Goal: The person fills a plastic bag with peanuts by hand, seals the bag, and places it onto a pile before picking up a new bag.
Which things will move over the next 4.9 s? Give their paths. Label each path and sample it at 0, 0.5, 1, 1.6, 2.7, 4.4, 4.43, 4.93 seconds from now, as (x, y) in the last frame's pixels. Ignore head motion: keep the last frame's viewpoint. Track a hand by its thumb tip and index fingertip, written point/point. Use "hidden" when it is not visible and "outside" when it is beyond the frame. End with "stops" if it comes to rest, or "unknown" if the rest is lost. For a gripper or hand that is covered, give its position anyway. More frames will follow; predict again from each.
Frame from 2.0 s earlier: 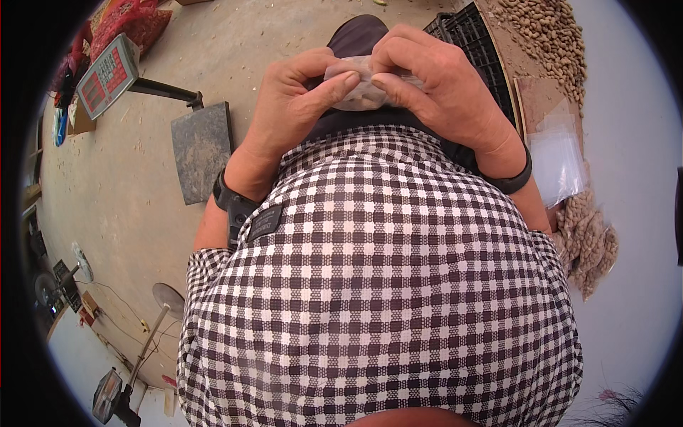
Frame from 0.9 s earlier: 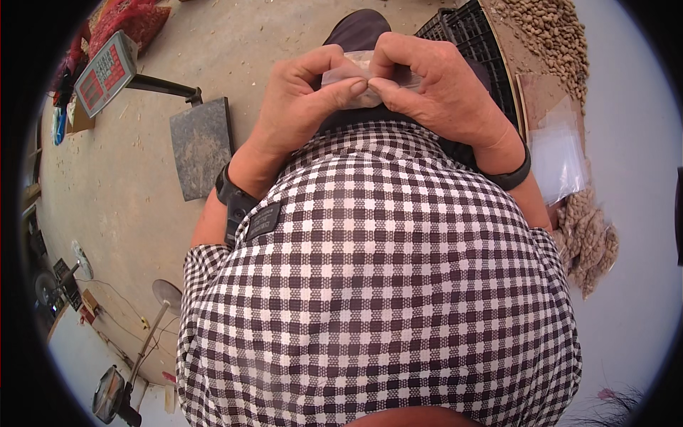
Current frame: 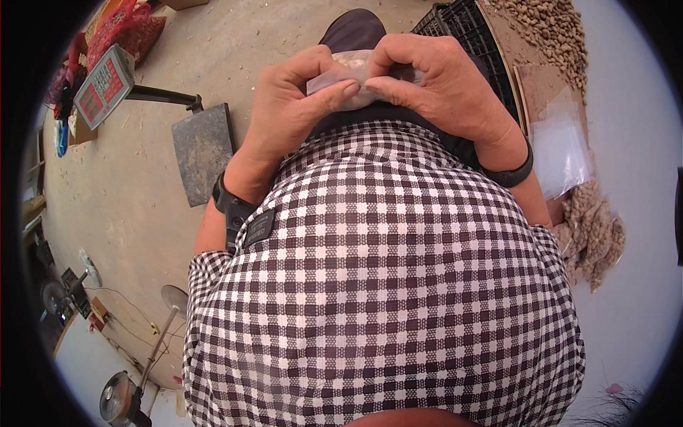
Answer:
left hand: (355, 89)/(348, 90) (329, 86)/(325, 91) (332, 90)/(338, 88) (353, 92)/(350, 92) (362, 94)/(363, 91) (359, 111)/(350, 103) stops

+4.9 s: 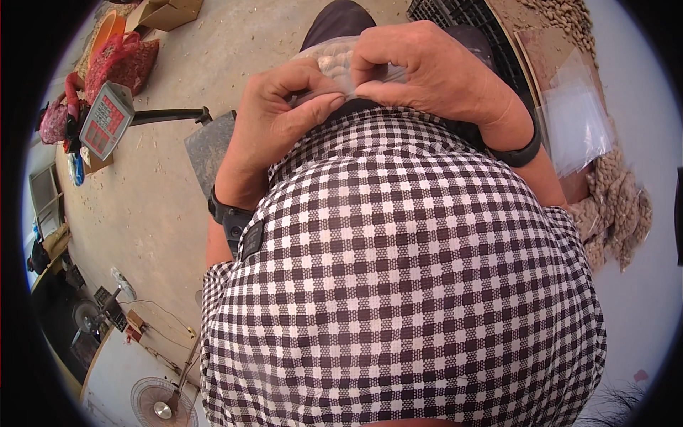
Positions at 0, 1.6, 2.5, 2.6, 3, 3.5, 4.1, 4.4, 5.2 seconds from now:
left hand: (339, 104)/(333, 99) (345, 96)/(341, 91) (340, 99)/(347, 89) (339, 99)/(349, 87) (337, 101)/(350, 88) (330, 96)/(331, 86) (322, 68)/(340, 21) (322, 77)/(322, 59) (341, 90)/(335, 93)
right hand: (367, 89)/(369, 78) (362, 82)/(371, 76) (365, 83)/(369, 73) (365, 83)/(369, 73) (360, 90)/(368, 76) (358, 83)/(364, 76) (347, 58)/(350, 46) (347, 68)/(354, 56) (367, 81)/(369, 71)

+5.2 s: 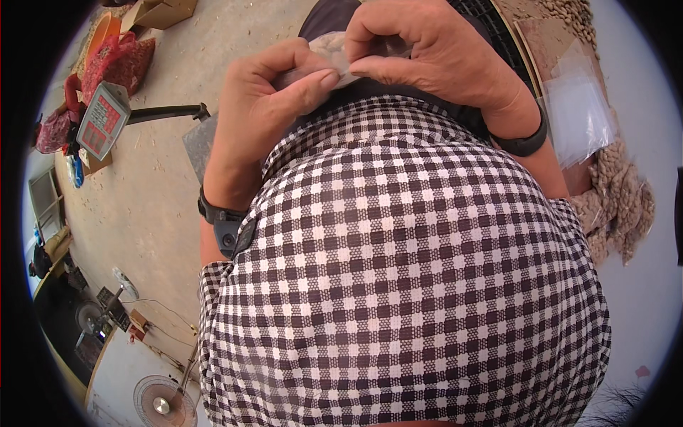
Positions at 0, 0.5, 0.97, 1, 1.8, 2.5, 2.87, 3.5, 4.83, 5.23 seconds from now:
left hand: (335, 78)/(329, 80) (342, 86)/(342, 78) (342, 83)/(331, 81) (343, 83)/(331, 82) (345, 82)/(349, 73) (347, 86)/(346, 79) (345, 83)/(345, 78) (347, 78)/(346, 72) (347, 79)/(345, 76) (344, 84)/(343, 79)

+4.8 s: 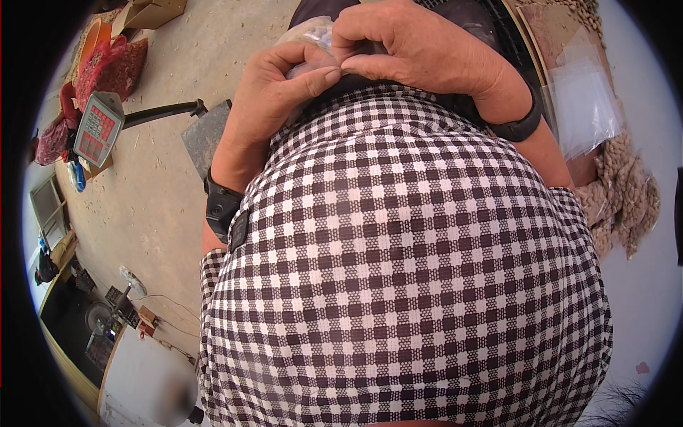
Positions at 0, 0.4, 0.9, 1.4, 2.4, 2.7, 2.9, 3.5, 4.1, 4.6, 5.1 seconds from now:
clear zip bag of peanuts: (322, 42) (321, 43) (322, 41) (323, 40) (322, 41) (321, 43) (321, 43) (312, 50) (303, 62) (315, 64) (334, 62)
left hand: (336, 77)/(334, 73) (334, 81)/(332, 75) (338, 76)/(337, 68) (339, 75)/(339, 66) (331, 73)/(334, 66) (329, 74)/(333, 66) (328, 75)/(332, 66) (321, 79)/(327, 70) (312, 89)/(318, 84) (317, 82)/(322, 76) (317, 72)/(323, 68)

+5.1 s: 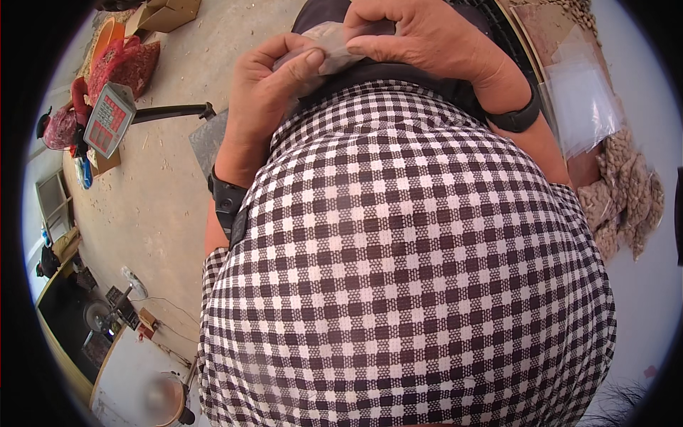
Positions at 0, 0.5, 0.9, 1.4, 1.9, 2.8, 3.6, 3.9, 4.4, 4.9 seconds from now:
clear zip bag of peanuts: (333, 47) (338, 45) (335, 42) (333, 42) (327, 55) (322, 53) outside outside outside outside
left hand: (317, 56)/(323, 54) (312, 61)/(312, 59) (325, 65)/(321, 61) (321, 69)/(317, 67) (286, 96)/(272, 95) (236, 109)/(242, 109) (291, 11)/(312, 6) (281, 2)/(307, 1) outside outside
right hand: (360, 49)/(360, 38) (364, 52)/(377, 45) (358, 47)/(363, 43) (364, 54)/(376, 45) (379, 74)/(407, 62) (394, 57)/(437, 57) outside outside outside outside

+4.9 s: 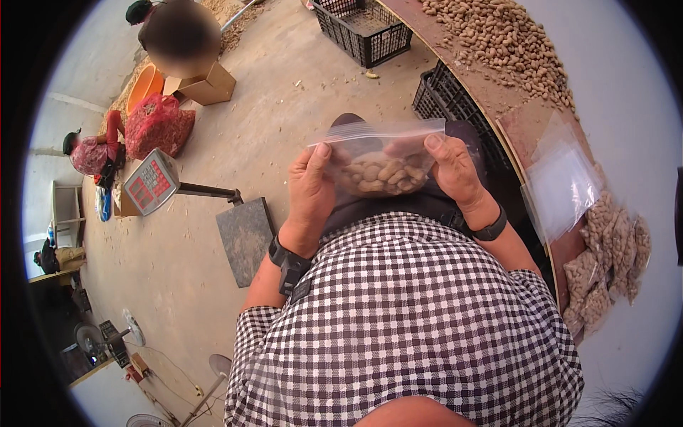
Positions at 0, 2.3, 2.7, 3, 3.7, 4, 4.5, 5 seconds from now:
clear zip bag of peanuts: (379, 160) (381, 205) (397, 208) (399, 220) (408, 236) (392, 219) (364, 215) (392, 191)
left hand: (324, 148)/(337, 149) (361, 227)/(357, 203) (394, 254)/(381, 239) (397, 263)/(389, 252) (360, 260)/(350, 255) (325, 239)/(310, 237) (296, 223)/(303, 225) (360, 159)/(380, 145)
right hand: (431, 135)/(397, 145) (402, 221)/(413, 219) (395, 244)/(402, 237) (406, 259)/(414, 249) (449, 266)/(464, 255) (439, 245)/(457, 236) (435, 227)/(452, 221) (451, 197)/(436, 197)

